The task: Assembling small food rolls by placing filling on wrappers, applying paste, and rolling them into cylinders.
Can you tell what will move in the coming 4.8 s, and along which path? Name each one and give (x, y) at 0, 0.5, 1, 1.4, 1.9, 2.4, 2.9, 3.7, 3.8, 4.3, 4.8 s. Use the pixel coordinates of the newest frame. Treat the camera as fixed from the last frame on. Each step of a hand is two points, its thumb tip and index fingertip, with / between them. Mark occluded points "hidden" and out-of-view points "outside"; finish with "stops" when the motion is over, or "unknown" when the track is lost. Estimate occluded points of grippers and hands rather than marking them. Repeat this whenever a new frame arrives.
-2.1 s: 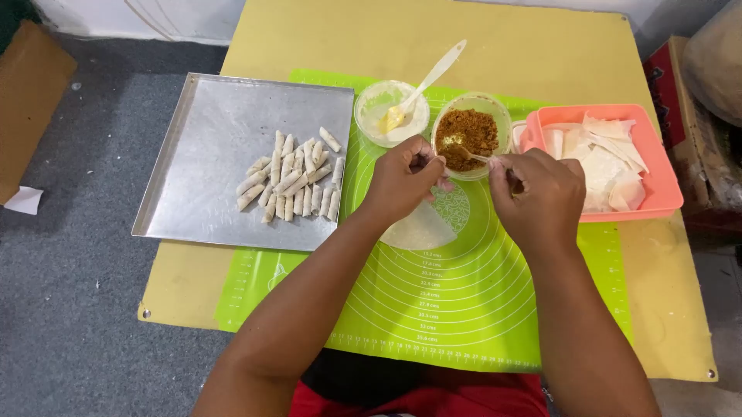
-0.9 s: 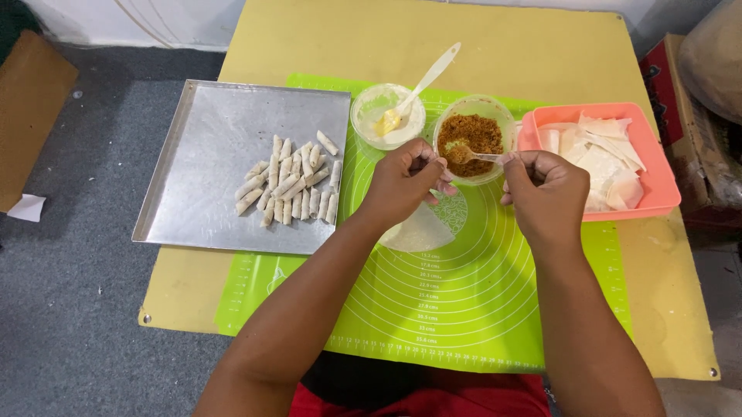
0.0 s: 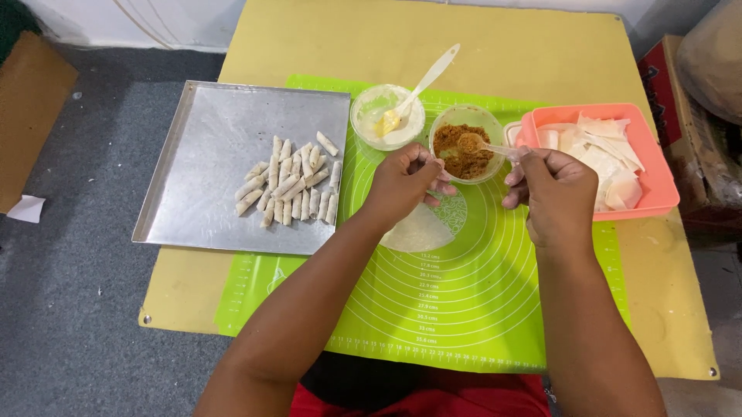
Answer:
small clear plastic spoon: (492, 147) (490, 145) (447, 192) (441, 219) (437, 218) (438, 221) (436, 221) (483, 150) (475, 160) stops
left hand: (438, 164)/(439, 172) (429, 160)/(436, 164) (412, 152)/(416, 152) (388, 215)/(384, 211) (388, 230)/(385, 211) (388, 231)/(388, 210) (386, 231)/(388, 211) (398, 233)/(392, 213) (394, 233)/(389, 208) (393, 239)/(391, 211) (400, 234)/(398, 208)
right hand: (523, 154)/(514, 161) (523, 151)/(518, 159) (473, 181)/(470, 187) (462, 203)/(457, 207) (459, 213)/(454, 214) (464, 218)/(459, 212) (463, 223)/(456, 214) (509, 166)/(497, 167) (504, 168)/(505, 147) (448, 232)/(454, 226) (448, 230)/(449, 228)

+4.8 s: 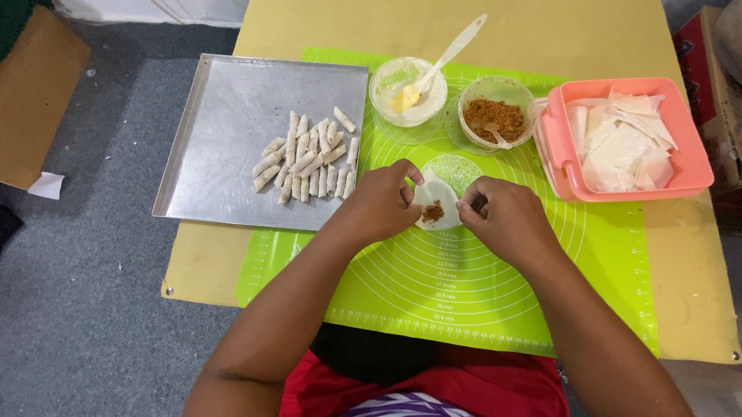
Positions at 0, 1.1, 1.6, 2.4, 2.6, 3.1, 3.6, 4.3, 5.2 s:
left hand: (419, 211)/(417, 186) (419, 211)/(415, 168) (419, 207)/(420, 164) (418, 209)/(416, 169) (421, 212)/(416, 165) (435, 220)/(421, 160) (429, 211)/(420, 161) (418, 209)/(418, 161) (421, 206)/(421, 159)
right hand: (467, 209)/(468, 207) (466, 208)/(460, 194) (447, 216)/(444, 204) (461, 201)/(455, 194) (476, 202)/(471, 191) (455, 212)/(458, 194) (452, 216)/(456, 191) (472, 209)/(471, 205) (447, 207)/(442, 201)

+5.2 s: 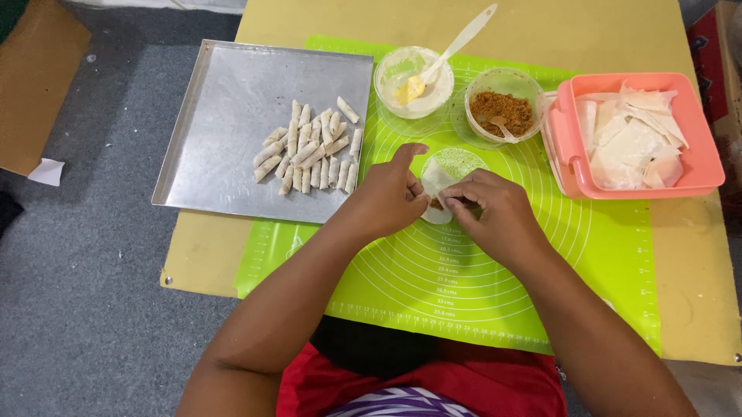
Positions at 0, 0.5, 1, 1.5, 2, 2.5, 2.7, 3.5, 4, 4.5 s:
left hand: (424, 200)/(424, 151) (420, 201)/(420, 151) (423, 201)/(421, 151) (422, 198)/(422, 151) (425, 202)/(430, 156) (427, 200)/(428, 191) (426, 202)/(428, 193) (425, 202)/(426, 193) (427, 204)/(435, 200) (423, 210)/(430, 209)
right hand: (450, 201)/(445, 195) (467, 193)/(459, 186) (450, 206)/(441, 200) (444, 211)/(439, 203) (448, 213)/(441, 208) (450, 214)/(442, 200) (448, 214)/(442, 202) (464, 202)/(452, 199) (462, 217)/(455, 213) (457, 222)/(453, 217)

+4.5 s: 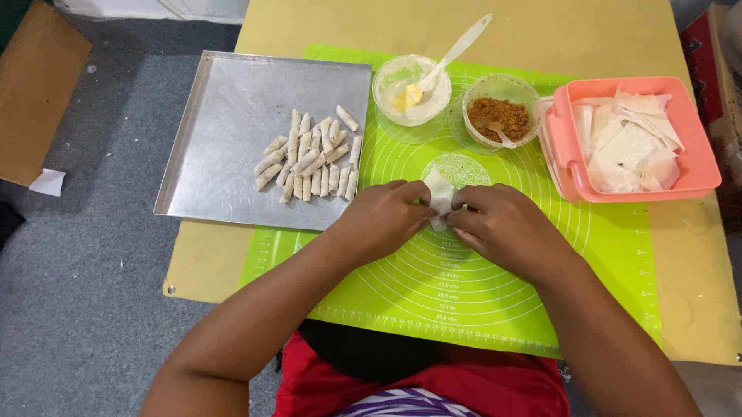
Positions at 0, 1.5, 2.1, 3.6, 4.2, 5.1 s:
left hand: (423, 216)/(430, 215) (431, 210)/(428, 205) (428, 208)/(429, 200) (428, 205)/(426, 200) stops
right hand: (457, 227)/(453, 222) (454, 212)/(454, 209) (455, 213)/(449, 207) (454, 209)/(454, 205) stops

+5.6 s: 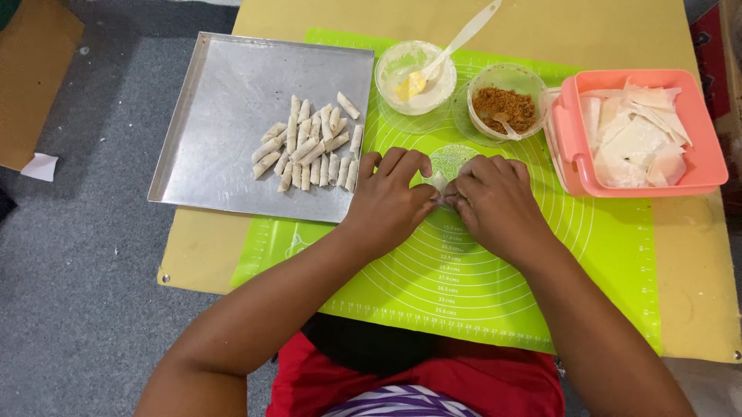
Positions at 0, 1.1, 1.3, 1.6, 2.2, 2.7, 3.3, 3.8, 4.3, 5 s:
thin white pastry wrapper: (438, 188) (440, 188) (440, 187) (440, 187) (439, 188) (441, 187) (440, 183) (441, 181) (443, 178) (458, 167)
left hand: (434, 197)/(427, 196) (435, 190)/(427, 188) (435, 187)/(426, 186) (433, 184)/(429, 185) (436, 186)/(428, 186) (436, 186)/(429, 185) (434, 181)/(428, 181) (437, 177)/(428, 180) (432, 181)/(432, 179) (440, 185)/(441, 146)
right hand: (458, 203)/(460, 196) (454, 195)/(455, 190) (455, 195)/(454, 189) (453, 189)/(455, 186) (454, 193)/(454, 190) (455, 192)/(455, 187) (456, 185)/(455, 181) (452, 182)/(452, 179) (457, 180)/(457, 174) (473, 170)/(460, 174)

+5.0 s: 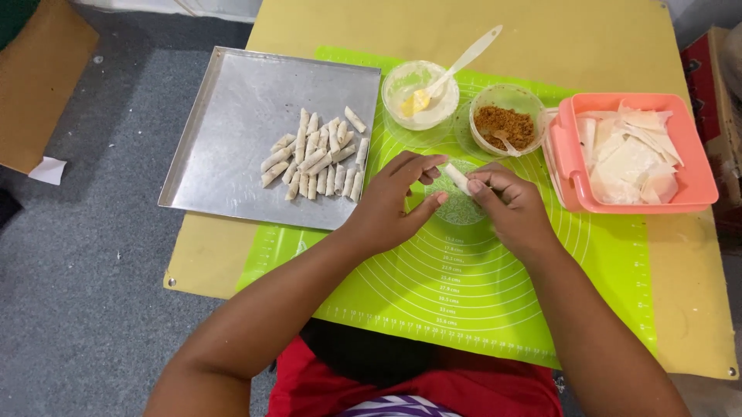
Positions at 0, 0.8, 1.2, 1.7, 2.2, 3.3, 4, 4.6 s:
thin white pastry wrapper: (459, 180) (362, 128) (279, 126) hidden hidden hidden hidden hidden
thin white pastry wrapper: hidden hidden hidden hidden hidden (618, 169) (532, 156) (472, 184)
left hand: (442, 196)/(444, 159) (355, 126)/(355, 128) (278, 132)/(271, 126) (282, 145)/(281, 135) (527, 192)/(533, 158) (606, 230)/(590, 185) (531, 178)/(525, 159) (459, 172)/(464, 173)
right hand: (474, 183)/(461, 187) (431, 185)/(419, 180) (388, 200)/(375, 173) (378, 188)/(369, 167) (605, 159)/(592, 157) (639, 175)/(636, 162) (540, 145)/(543, 148) (481, 176)/(487, 173)

